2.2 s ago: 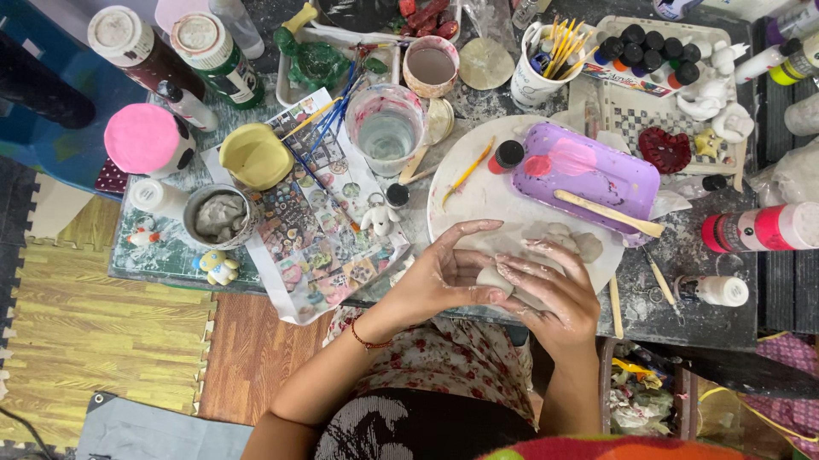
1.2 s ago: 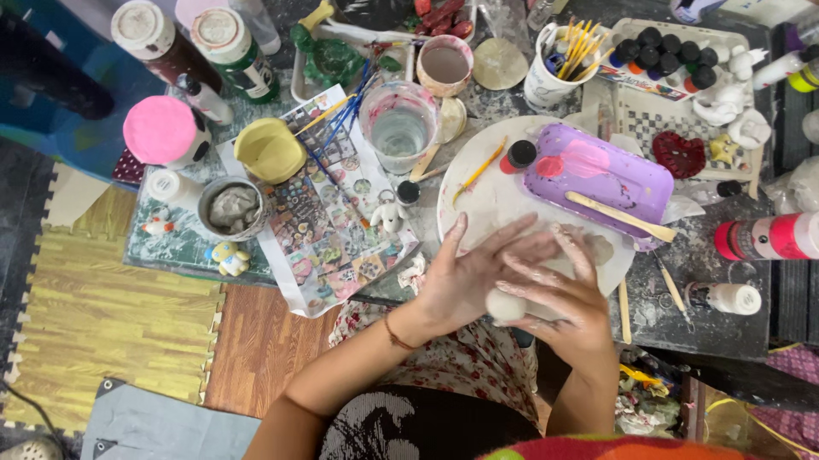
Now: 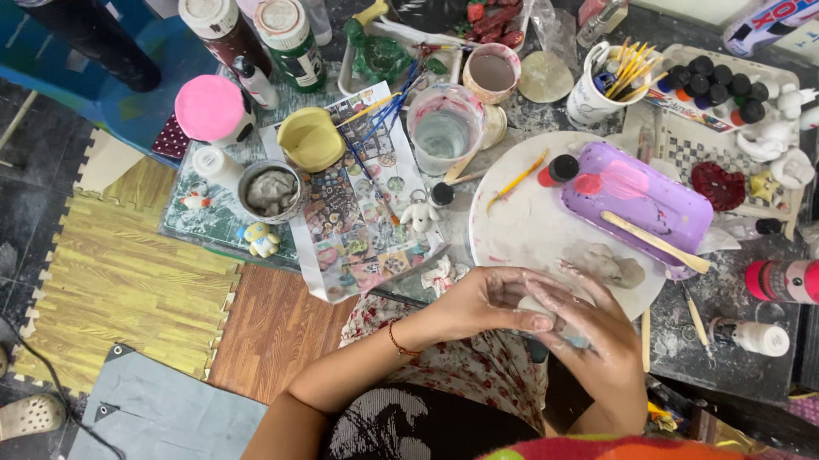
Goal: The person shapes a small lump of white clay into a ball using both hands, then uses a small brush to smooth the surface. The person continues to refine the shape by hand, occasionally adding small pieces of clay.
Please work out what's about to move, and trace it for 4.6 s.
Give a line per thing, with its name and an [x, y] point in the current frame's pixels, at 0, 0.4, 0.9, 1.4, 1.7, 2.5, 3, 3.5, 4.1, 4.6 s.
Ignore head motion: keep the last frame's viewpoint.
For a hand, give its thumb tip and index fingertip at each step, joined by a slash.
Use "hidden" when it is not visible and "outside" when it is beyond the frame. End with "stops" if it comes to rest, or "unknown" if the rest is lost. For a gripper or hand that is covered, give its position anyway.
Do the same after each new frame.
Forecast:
small white clay ball: [537, 312] [534, 311] [534, 312] [542, 316] [544, 318] hidden hidden [526, 301] [521, 285] [528, 294]
left hand: [539, 325]/[559, 289] [537, 334]/[561, 265] [535, 330]/[558, 255] [532, 329]/[552, 263] [535, 320]/[564, 272] [497, 240]/[532, 212] [487, 234]/[525, 202] [497, 236]/[534, 190] [499, 212]/[553, 186] [505, 211]/[572, 199]
right hand: [531, 334]/[546, 291] [528, 334]/[539, 300] [531, 335]/[544, 299] [532, 341]/[549, 297] [534, 344]/[548, 302] [541, 311]/[529, 200] [536, 282]/[522, 206] [568, 296]/[549, 194] [630, 312]/[596, 213] [522, 328]/[528, 284]

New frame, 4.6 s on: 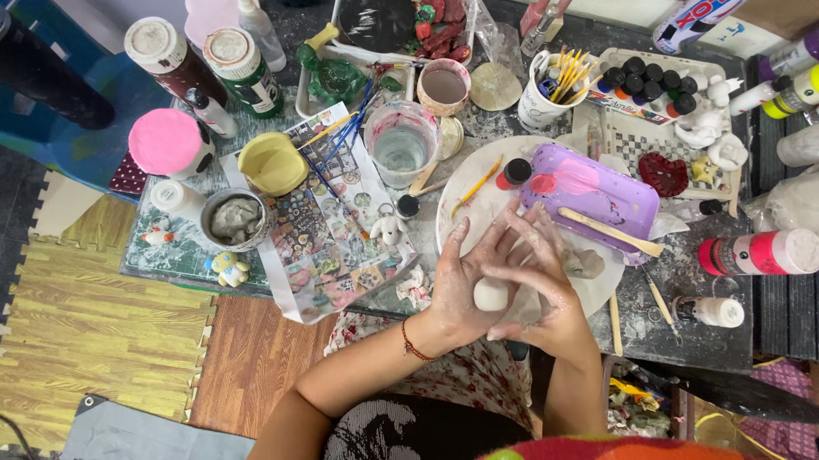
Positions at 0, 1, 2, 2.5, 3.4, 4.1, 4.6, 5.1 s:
small white clay ball: [490, 294] [504, 297] [531, 308] [533, 307] [535, 314] [549, 302] [535, 302] [532, 299]
left hand: [460, 217]/[523, 200] [465, 237]/[504, 205] [528, 308]/[529, 260] [529, 315]/[523, 263] [522, 318]/[530, 261] [511, 296]/[533, 261] [523, 304]/[531, 264] [519, 298]/[531, 261]
right hand: [488, 327]/[489, 284] [502, 323]/[490, 282] [543, 343]/[532, 297] [541, 336]/[539, 302] [542, 346]/[535, 301] [559, 322]/[540, 287] [555, 326]/[537, 288] [544, 329]/[535, 275]

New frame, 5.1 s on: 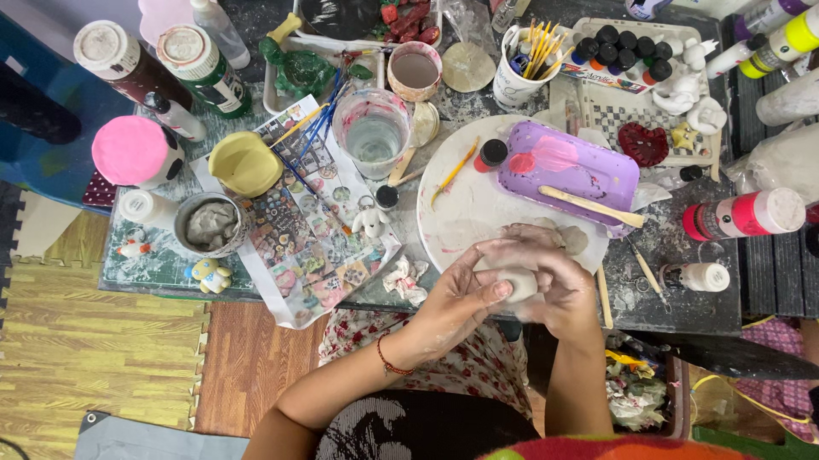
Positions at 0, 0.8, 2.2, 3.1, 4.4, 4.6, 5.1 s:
left hand: [502, 283]/[513, 245] [501, 280]/[516, 249] [501, 294]/[521, 281] [510, 312]/[528, 285] [506, 300]/[517, 278] [507, 298]/[517, 277] [492, 269]/[533, 271]
right hand: [530, 313]/[518, 259] [520, 298]/[519, 261] [489, 321]/[526, 270] [495, 331]/[529, 277] [532, 296]/[537, 276] [525, 298]/[537, 274] [524, 305]/[558, 267]

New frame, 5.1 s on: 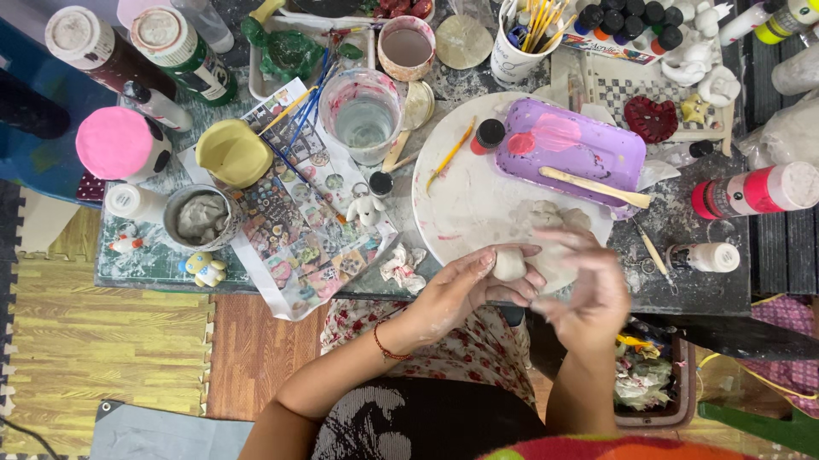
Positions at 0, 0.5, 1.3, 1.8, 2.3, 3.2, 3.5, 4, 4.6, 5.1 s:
small white clay ball: [508, 264] [510, 280] [507, 288] [516, 293] [522, 297] [515, 283] [519, 288] [514, 270] stops
left hand: [486, 254]/[531, 254] [496, 281]/[530, 266] [499, 298]/[524, 242] [496, 296]/[520, 242] [502, 299]/[524, 247] [502, 293]/[523, 243] [501, 298]/[528, 240] [497, 278]/[519, 250] [499, 286]/[522, 256] [501, 284]/[521, 253]
right hand: [519, 293]/[555, 252] [495, 314]/[508, 260] [491, 329]/[503, 272] [493, 310]/[503, 281] [493, 315]/[499, 282] [503, 307]/[510, 280] [502, 310]/[514, 266] [502, 295]/[525, 256] [499, 302]/[519, 266] [544, 295]/[529, 248]

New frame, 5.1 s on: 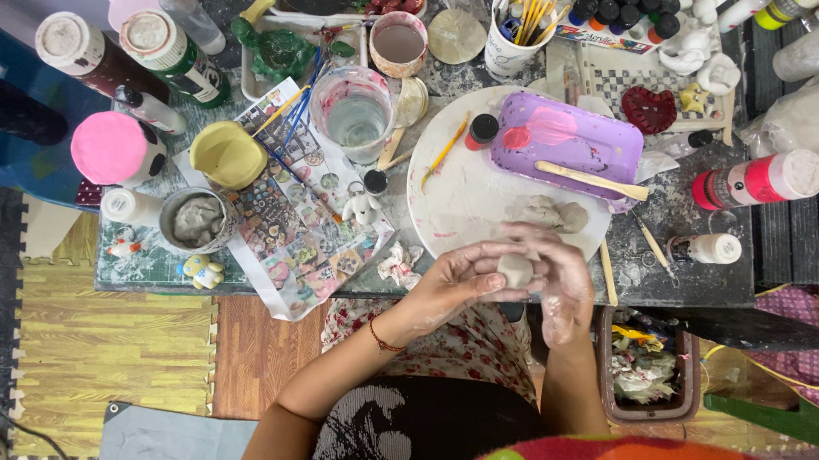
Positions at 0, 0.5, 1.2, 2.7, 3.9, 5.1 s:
small white clay ball: [514, 270] [499, 267] [506, 257] [495, 234] [484, 227] [484, 227]
left hand: [499, 282]/[519, 250] [498, 286]/[499, 241] [497, 277]/[498, 225] [470, 259]/[454, 195] [467, 207]/[468, 179] [597, 217]/[613, 192]
right hand: [541, 291]/[526, 245] [491, 296]/[491, 256] [486, 282]/[504, 227] [470, 261]/[489, 216] [596, 228]/[584, 200] [613, 274]/[619, 276]

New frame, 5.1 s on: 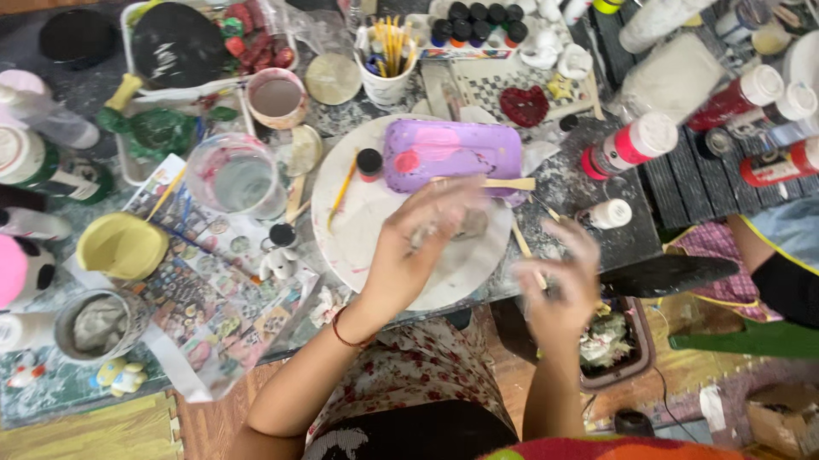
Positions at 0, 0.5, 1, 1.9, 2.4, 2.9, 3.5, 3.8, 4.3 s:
thin pointed wooden sculpting tool: hidden hidden hidden [514, 225] [476, 221] [334, 248] [281, 283] [291, 277] outside
left hand: [463, 221]/[472, 195] [477, 235]/[484, 218] [438, 239]/[446, 221] [399, 249]/[403, 226] [375, 246]/[368, 214] [327, 236]/[335, 223] [269, 277]/[285, 265] [272, 273]/[296, 263] outside/[27, 403]
right hand: [513, 264]/[519, 264] [507, 250]/[518, 235] [512, 250]/[521, 246] [529, 216]/[503, 227] [473, 225]/[451, 214] [388, 217]/[394, 189] [409, 213]/[418, 184] [412, 226]/[416, 203] [12, 353]/outside

